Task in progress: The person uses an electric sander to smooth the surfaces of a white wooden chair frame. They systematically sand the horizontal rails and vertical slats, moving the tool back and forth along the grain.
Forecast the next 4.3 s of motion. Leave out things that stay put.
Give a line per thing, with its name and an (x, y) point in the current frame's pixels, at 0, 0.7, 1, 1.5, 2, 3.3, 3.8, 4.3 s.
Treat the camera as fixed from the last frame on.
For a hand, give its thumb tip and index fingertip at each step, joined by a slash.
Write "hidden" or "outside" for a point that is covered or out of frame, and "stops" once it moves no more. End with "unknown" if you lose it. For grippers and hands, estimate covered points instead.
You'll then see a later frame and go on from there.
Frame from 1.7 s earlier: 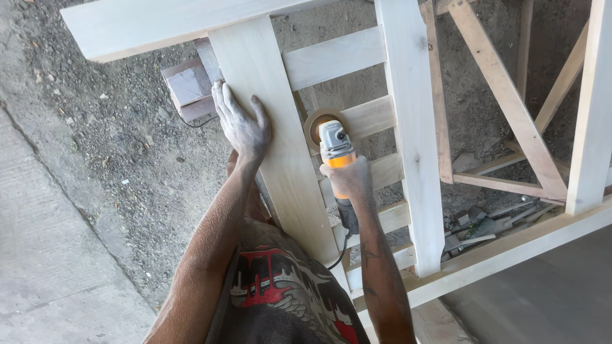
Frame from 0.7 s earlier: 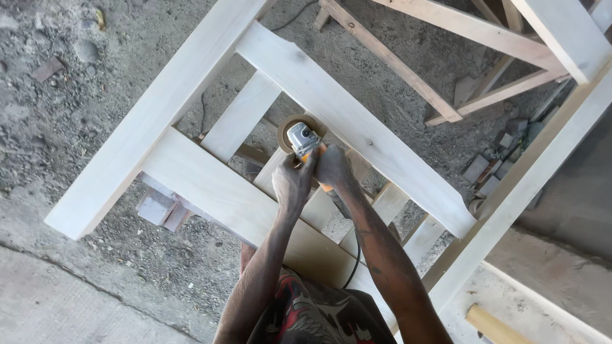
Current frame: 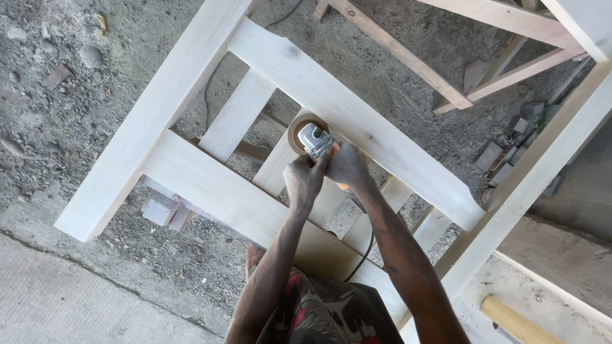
orange and silver electric disc sander: (327, 155) (314, 172) (317, 172) (317, 155) (315, 162) (310, 167) (309, 165) (325, 154)
left hand: (331, 153)/(318, 161) (314, 174)/(305, 179) (317, 172)/(306, 177) (318, 155)/(308, 161) (318, 161)/(308, 168) (313, 161)/(304, 176) (310, 164)/(302, 175) (325, 153)/(316, 167)
right hand: (319, 166)/(333, 158) (307, 185)/(322, 174) (306, 186)/(326, 176) (310, 169)/(325, 166) (308, 175)/(323, 168) (304, 174)/(318, 163) (303, 177)/(318, 167) (317, 169)/(331, 159)

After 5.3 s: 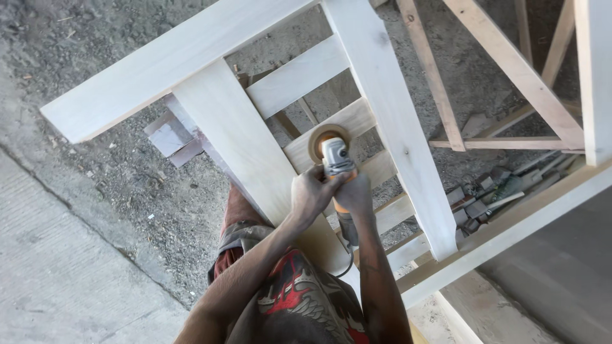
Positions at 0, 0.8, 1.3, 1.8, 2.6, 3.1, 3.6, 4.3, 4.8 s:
orange and silver electric disc sander: (339, 174) (367, 219) (365, 213) (374, 199) (355, 209) (378, 198) (381, 196) (351, 210) (350, 208)
left hand: (349, 173)/(336, 169) (375, 227)/(356, 232) (374, 220)/(356, 227) (383, 207)/(362, 211) (362, 216)/(345, 225) (386, 205)/(368, 208) (391, 205)/(372, 209) (358, 217)/(344, 225) (356, 216)/(342, 225)
right hand: (333, 177)/(345, 171) (354, 222)/(362, 212) (354, 217)/(363, 211) (364, 200)/(373, 194) (341, 213)/(353, 209) (363, 197)/(372, 192) (366, 198)/(376, 190) (341, 216)/(353, 211) (339, 214)/(354, 208)

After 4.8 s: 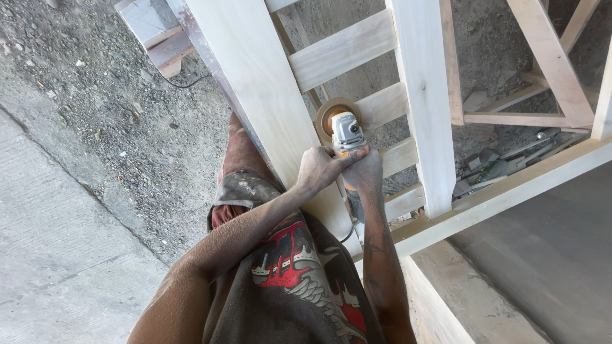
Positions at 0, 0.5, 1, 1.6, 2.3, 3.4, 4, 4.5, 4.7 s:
orange and silver electric disc sander: (351, 150) (350, 155) (351, 161) (355, 150) (385, 136) (389, 146) (384, 138) (389, 149) (384, 152)
left hand: (360, 156)/(339, 168) (359, 162)/(339, 170) (361, 167)/(342, 176) (367, 155)/(342, 168) (400, 142)/(370, 151) (401, 153)/(366, 161) (399, 145)/(366, 152) (402, 158)/(371, 162) (395, 158)/(365, 163)
right hand: (337, 156)/(354, 152) (335, 161)/(351, 156) (337, 164)/(349, 160) (341, 155)/(355, 150) (371, 139)/(383, 140) (374, 152)/(385, 153) (368, 143)/(381, 144) (374, 156)/(386, 155) (372, 155)/(385, 149)

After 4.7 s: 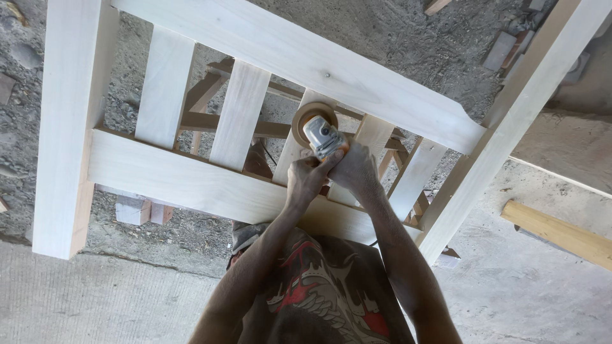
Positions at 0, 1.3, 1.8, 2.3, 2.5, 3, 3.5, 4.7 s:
orange and silver electric disc sander: (333, 151) (320, 163) (324, 147) (311, 146) (311, 125) (305, 127) (307, 138) (305, 141)
left hand: (337, 155)/(328, 172) (328, 170)/(321, 189) (328, 150)/(322, 167) (320, 147)/(299, 140) (316, 133)/(310, 145) (246, 173)/(239, 170) (197, 165)/(163, 170) (197, 162)/(164, 168)
right hand: (324, 163)/(338, 144) (325, 165)/(338, 157) (316, 160)/(329, 150) (311, 135)/(323, 119) (308, 145)/(321, 128) (293, 146)/(309, 128) (297, 161)/(312, 144) (296, 165)/(312, 145)

